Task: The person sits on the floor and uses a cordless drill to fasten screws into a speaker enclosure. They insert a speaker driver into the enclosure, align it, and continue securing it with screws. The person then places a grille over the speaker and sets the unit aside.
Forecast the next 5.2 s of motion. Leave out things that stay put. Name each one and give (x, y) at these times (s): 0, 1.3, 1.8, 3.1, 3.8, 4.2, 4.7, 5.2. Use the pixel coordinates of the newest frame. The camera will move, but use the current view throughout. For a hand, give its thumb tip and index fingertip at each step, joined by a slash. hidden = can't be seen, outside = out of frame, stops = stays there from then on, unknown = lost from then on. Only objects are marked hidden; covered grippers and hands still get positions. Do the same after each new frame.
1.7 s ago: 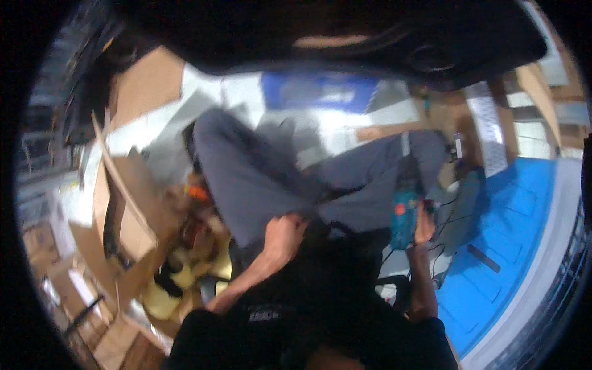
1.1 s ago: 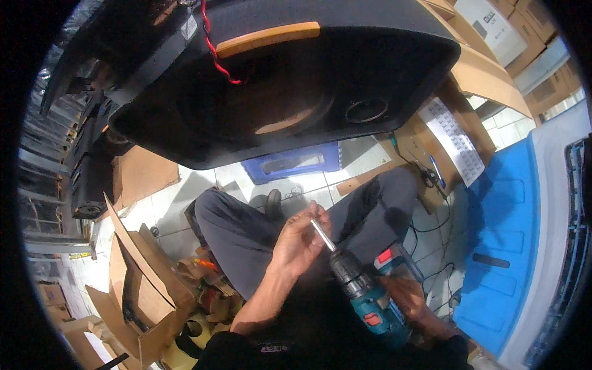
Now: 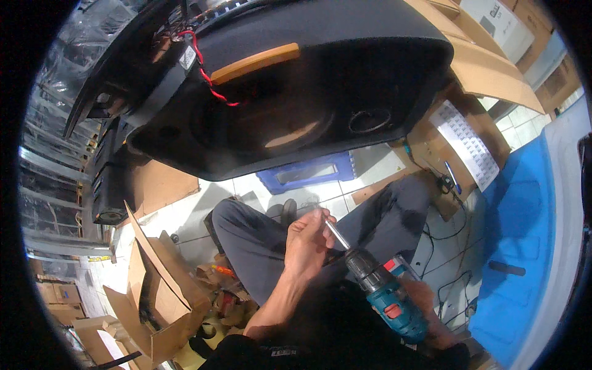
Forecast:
teal cordless drill: (388, 296) (425, 269) (423, 242) (441, 223) (449, 219) (452, 218) (446, 211) (427, 221)
small black screw: (323, 216) (379, 109) (361, 65) (378, 66) (385, 66) hidden hidden hidden
left hand: (316, 210)/(328, 214) (353, 65)/(340, 68) (352, 75)/(339, 73) (365, 76)/(353, 78) (370, 79)/(352, 78) (369, 77)/(351, 78) (369, 76)/(351, 79) (325, 176)/(323, 176)
right hand: (386, 297)/(382, 279) (404, 271)/(411, 251) (405, 254)/(418, 232) (418, 246)/(436, 227) (422, 242)/(444, 222) (422, 244)/(449, 219) (423, 238)/(450, 218) (421, 245)/(443, 219)

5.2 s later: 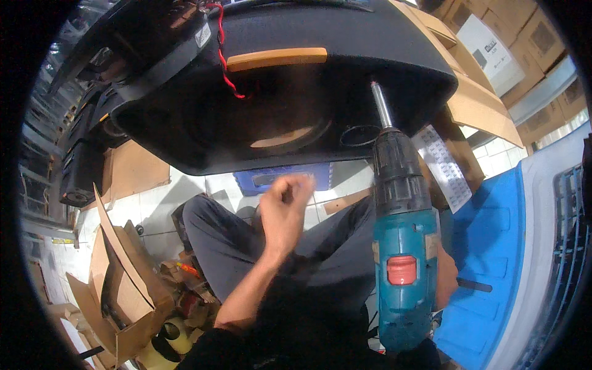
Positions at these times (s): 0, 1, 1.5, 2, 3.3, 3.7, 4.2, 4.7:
teal cordless drill: (403, 236) (367, 307) (363, 306) (364, 307) (369, 255) (371, 248) (380, 250) (384, 244)
small black screw: hidden hidden (310, 217) hidden (358, 123) (358, 116) (355, 116) (356, 111)
left hand: (309, 184)/(305, 183) (302, 227)/(309, 231) (303, 217)/(311, 214) (301, 220)/(306, 219) (351, 120)/(363, 121) (351, 113)/(362, 115) (325, 101)/(319, 114) (323, 101)/(320, 115)
right hand: (396, 258)/(419, 235) (369, 310)/(372, 291) (355, 306)/(365, 296) (363, 303)/(377, 309) (357, 267)/(388, 243) (371, 259)/(387, 238) (362, 266)/(394, 243) (366, 260)/(390, 235)

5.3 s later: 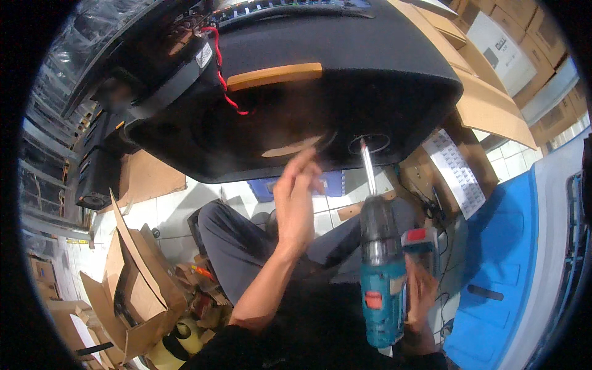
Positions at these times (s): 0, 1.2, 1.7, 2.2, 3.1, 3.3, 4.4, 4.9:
teal cordless drill: (384, 273) (364, 309) (378, 301) (430, 253) (438, 245) (439, 240) (428, 277) (444, 289)
left hand: (307, 169)/(315, 156) (317, 194)/(327, 181) (355, 165)/(368, 164) (415, 95)/(442, 96) (390, 85)/(403, 51) (381, 74)/(400, 52) (385, 74)/(399, 51) (311, 237)/(320, 224)
right hand: (386, 281)/(397, 254) (367, 313)/(369, 295) (369, 305)/(378, 292) (401, 266)/(417, 243) (407, 257)/(437, 240) (407, 255)/(444, 236) (421, 270)/(434, 260) (428, 292)/(431, 290)

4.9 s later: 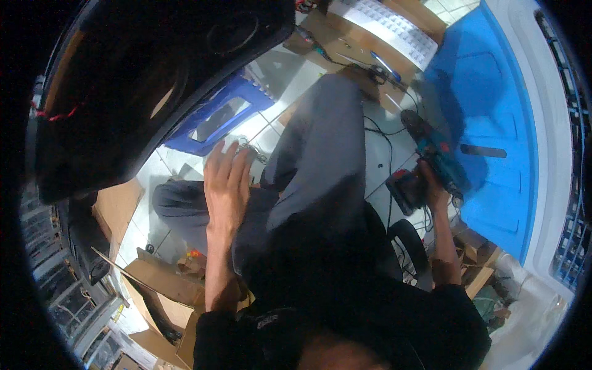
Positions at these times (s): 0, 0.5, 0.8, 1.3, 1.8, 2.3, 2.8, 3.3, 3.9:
teal cordless drill: (433, 159) (388, 138) (392, 161) (392, 177) (391, 168) stops
left hand: (245, 165)/(244, 147) (270, 185)/(269, 168) (276, 186)/(272, 164) (165, 225)/(165, 224) (227, 221)/(227, 224) (217, 228)/(222, 227) (193, 247)/(193, 246) (268, 223)/(272, 218) (262, 200)/(262, 195)
right hand: (417, 167)/(420, 163) (376, 153)/(380, 146) (380, 153)/(387, 138) (400, 163)/(409, 145) (462, 134)/(467, 122) (386, 138)/(384, 119) (286, 209)/(278, 193) (282, 221)/(269, 215) (384, 84)/(383, 88)

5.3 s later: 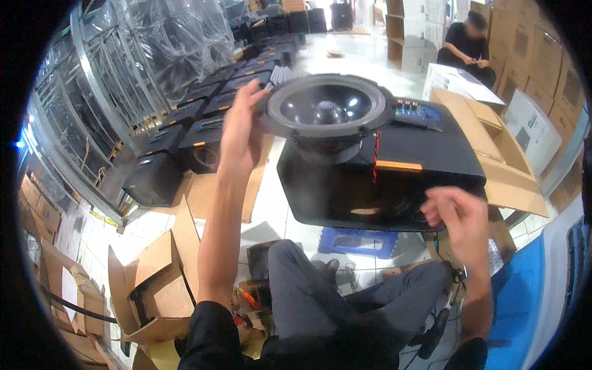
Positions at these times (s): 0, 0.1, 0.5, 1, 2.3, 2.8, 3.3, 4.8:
round black speaker driver: (326, 113) (325, 109) (321, 123) (338, 256) (369, 202) (367, 198) (365, 197) (372, 189)
left hand: (254, 89)/(269, 92) (277, 76)/(291, 86) (250, 92)/(265, 91) (289, 269)/(286, 254) (335, 209)/(357, 200) (333, 208)/(357, 202) (332, 211)/(355, 210) (328, 212)/(352, 223)
right hand: (441, 194)/(431, 195) (425, 137)/(412, 152) (383, 94)/(384, 114) (367, 227)/(375, 224) (379, 201)/(379, 188) (377, 193)/(375, 180) (377, 187)/(377, 174) (395, 221)/(394, 224)

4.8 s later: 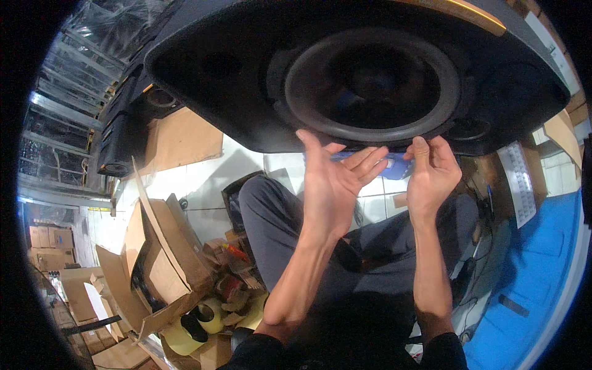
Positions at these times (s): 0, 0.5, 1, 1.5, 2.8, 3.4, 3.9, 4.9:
round black speaker driver: (372, 85) (365, 86) (367, 87) (373, 88) (364, 83) (369, 84) (375, 84) (320, 65)
left hand: (296, 133)/(344, 145) (286, 143)/(338, 151) (289, 140)/(346, 150) (296, 131)/(350, 145) (352, 149)/(349, 140) (321, 139)/(276, 125) (346, 139)/(284, 121) (327, 122)/(274, 120)
right hand: (415, 138)/(414, 143) (409, 139)/(409, 151) (413, 140)/(414, 149) (422, 140)/(422, 149) (384, 140)/(377, 149) (389, 131)/(379, 143) (391, 132)/(381, 144) (487, 283)/(497, 275)

